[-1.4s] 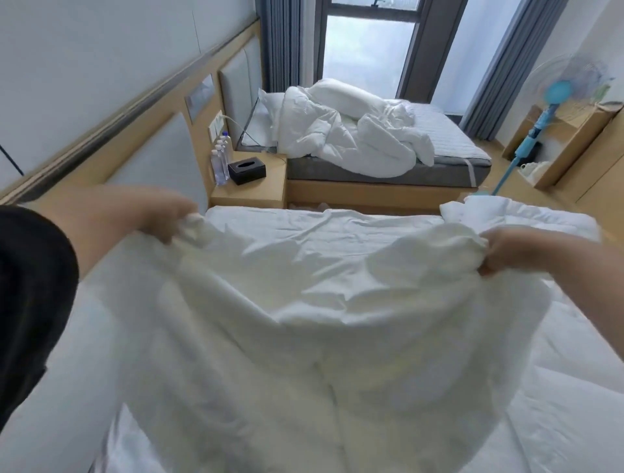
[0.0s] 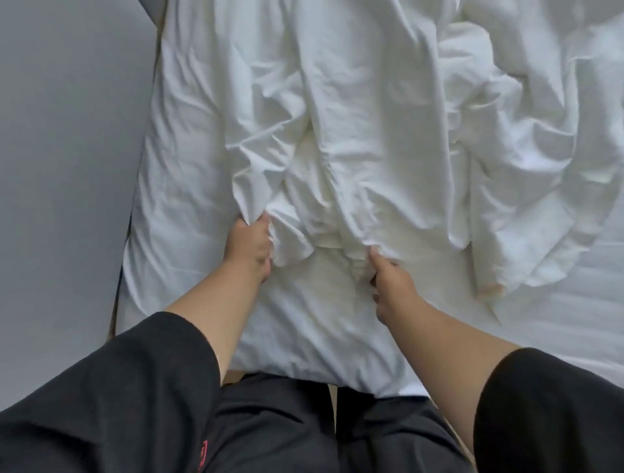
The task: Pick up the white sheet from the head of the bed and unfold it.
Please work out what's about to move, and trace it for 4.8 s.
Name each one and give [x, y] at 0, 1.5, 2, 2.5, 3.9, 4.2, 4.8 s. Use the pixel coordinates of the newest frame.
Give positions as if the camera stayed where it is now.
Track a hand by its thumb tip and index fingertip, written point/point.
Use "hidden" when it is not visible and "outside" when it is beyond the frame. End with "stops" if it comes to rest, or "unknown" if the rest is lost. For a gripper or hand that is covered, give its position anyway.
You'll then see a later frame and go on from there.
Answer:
white bed sheet: [380, 137] [515, 111] [540, 115] outside outside outside outside
left hand: [270, 210]/[268, 207] [517, 308]/[498, 293] [504, 265]/[505, 268] outside outside outside outside
right hand: [367, 248]/[366, 259] [562, 321]/[557, 310] [552, 282]/[542, 278] outside outside outside outside

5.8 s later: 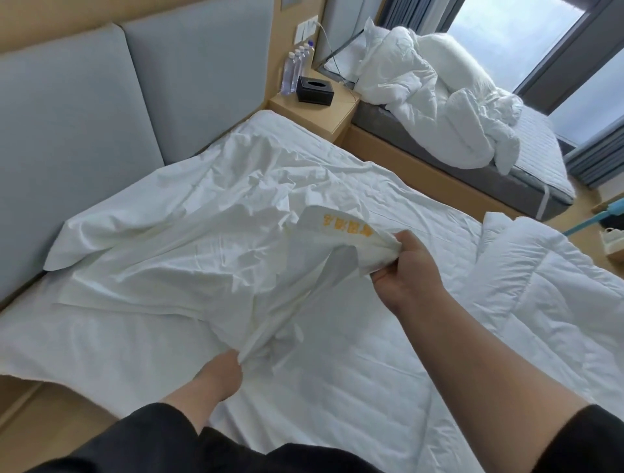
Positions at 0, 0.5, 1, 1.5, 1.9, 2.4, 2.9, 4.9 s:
white bed sheet: [229, 239] [230, 228] [231, 222] [197, 266] [132, 251] [138, 217] [202, 231] [223, 248]
left hand: [237, 360]/[240, 360] [270, 311]/[266, 295] [240, 296]/[265, 287] [73, 140]/[103, 140] [22, 197]/[41, 191] [165, 209]/[172, 210] [209, 260]/[212, 256] [117, 257]/[128, 249]
right hand: [380, 240]/[387, 235] [350, 233]/[359, 224] [395, 234]/[408, 230] [319, 261]/[317, 254] [264, 181]/[269, 168] [164, 118]/[156, 96] [271, 152]/[273, 158] [413, 180]/[446, 159]

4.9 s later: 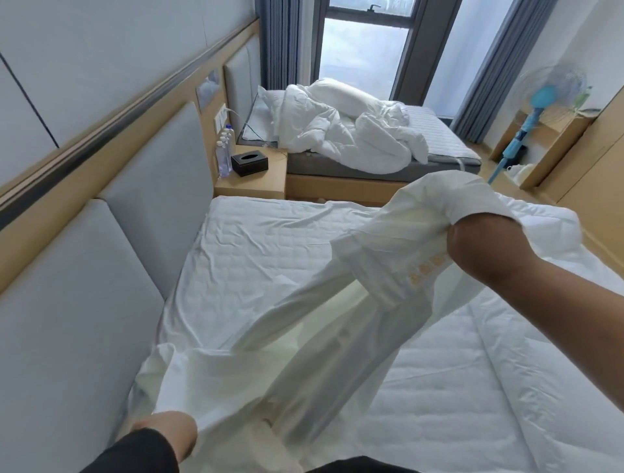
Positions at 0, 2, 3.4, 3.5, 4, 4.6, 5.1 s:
white bed sheet: [312, 351] [354, 320] [381, 350] [382, 360] [371, 359] [356, 392] [367, 392]
left hand: [192, 414]/[191, 399] [323, 202]/[314, 187] [398, 278]/[411, 278] [421, 280]/[417, 294] [362, 278]/[350, 277] [277, 299]/[259, 312] [321, 373]/[307, 386]
right hand: [452, 231]/[462, 205] [475, 313]/[466, 319] [409, 302]/[406, 291] [389, 311]/[395, 277] [487, 317]/[485, 312] [548, 447]/[557, 469] [473, 383]/[466, 377]

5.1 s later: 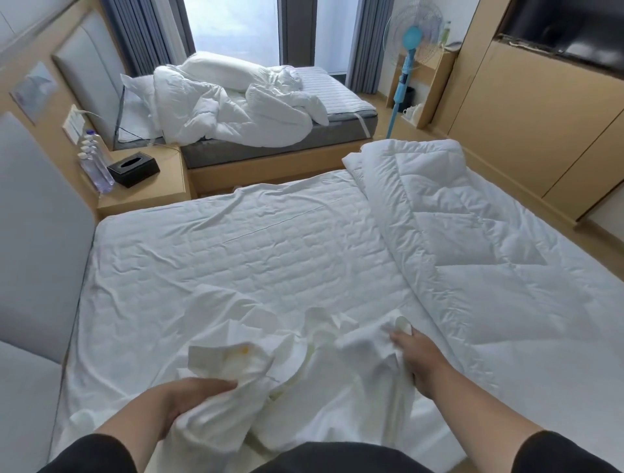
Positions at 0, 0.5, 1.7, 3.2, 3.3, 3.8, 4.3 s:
white bed sheet: [293, 385] [267, 390] [186, 373] [309, 370] [287, 368] [305, 365] [261, 378]
left hand: [238, 389]/[233, 404] [301, 292]/[313, 298] [280, 410]/[290, 397] [174, 443]/[176, 430] [139, 441]/[139, 437] [310, 402]/[259, 339] [312, 378]/[313, 388]
right hand: [387, 336]/[381, 331] [271, 327]/[267, 304] [269, 439]/[206, 366] [390, 265]/[382, 262] [399, 252]/[402, 250] [354, 294]/[357, 299] [365, 388]/[325, 309]

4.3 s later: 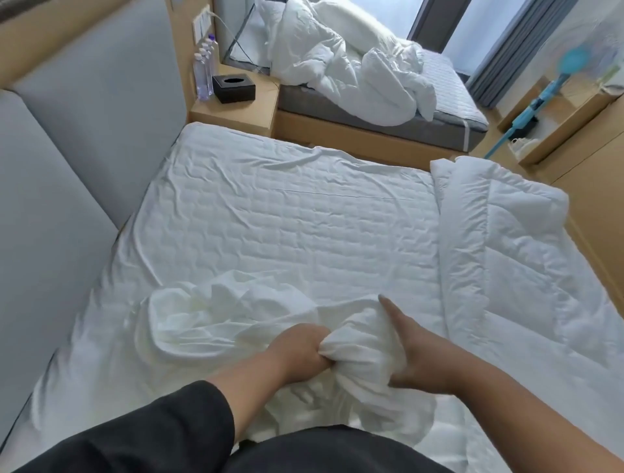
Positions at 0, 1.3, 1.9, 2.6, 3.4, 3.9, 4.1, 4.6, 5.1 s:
white bed sheet: [288, 327] [332, 316] [303, 372] [275, 371] [262, 384] [249, 375] [249, 382] [242, 426] [280, 203]
left hand: [337, 352]/[331, 361] [110, 268]/[110, 259] [188, 373]/[204, 349] [201, 399]/[208, 386] [177, 383]/[183, 354] [189, 343]/[189, 291] [191, 338]/[189, 317] [164, 409]/[165, 386] [206, 108]/[189, 54]
right hand: [388, 389]/[378, 296] [550, 315]/[553, 315] [436, 395]/[428, 377] [335, 422]/[326, 410] [332, 361]/[334, 344] [306, 347]/[314, 319] [309, 344]/[311, 338] [296, 444]/[299, 417] [347, 115]/[371, 84]

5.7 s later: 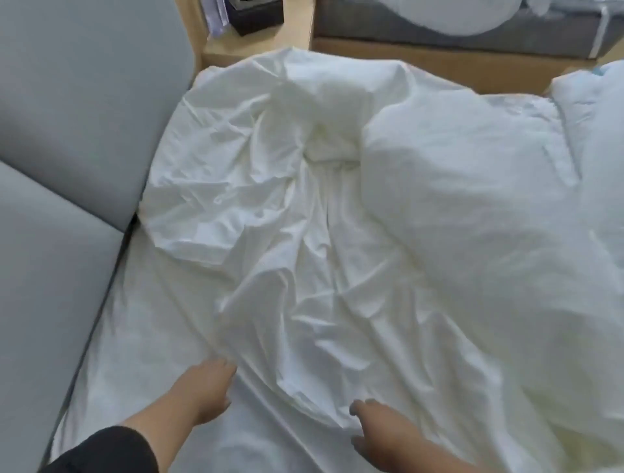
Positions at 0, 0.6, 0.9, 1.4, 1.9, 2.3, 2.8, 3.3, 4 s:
white bed sheet: [341, 263] [349, 313] [350, 305] [393, 319] [297, 403] [299, 370] [276, 379] [245, 438] [87, 468]
left hand: [230, 396]/[232, 376] [270, 385]/[271, 364] [288, 355]/[277, 318] [349, 352]/[340, 312] unknown
right hand: [352, 435]/[352, 406] [354, 448]/[355, 457] outside unknown

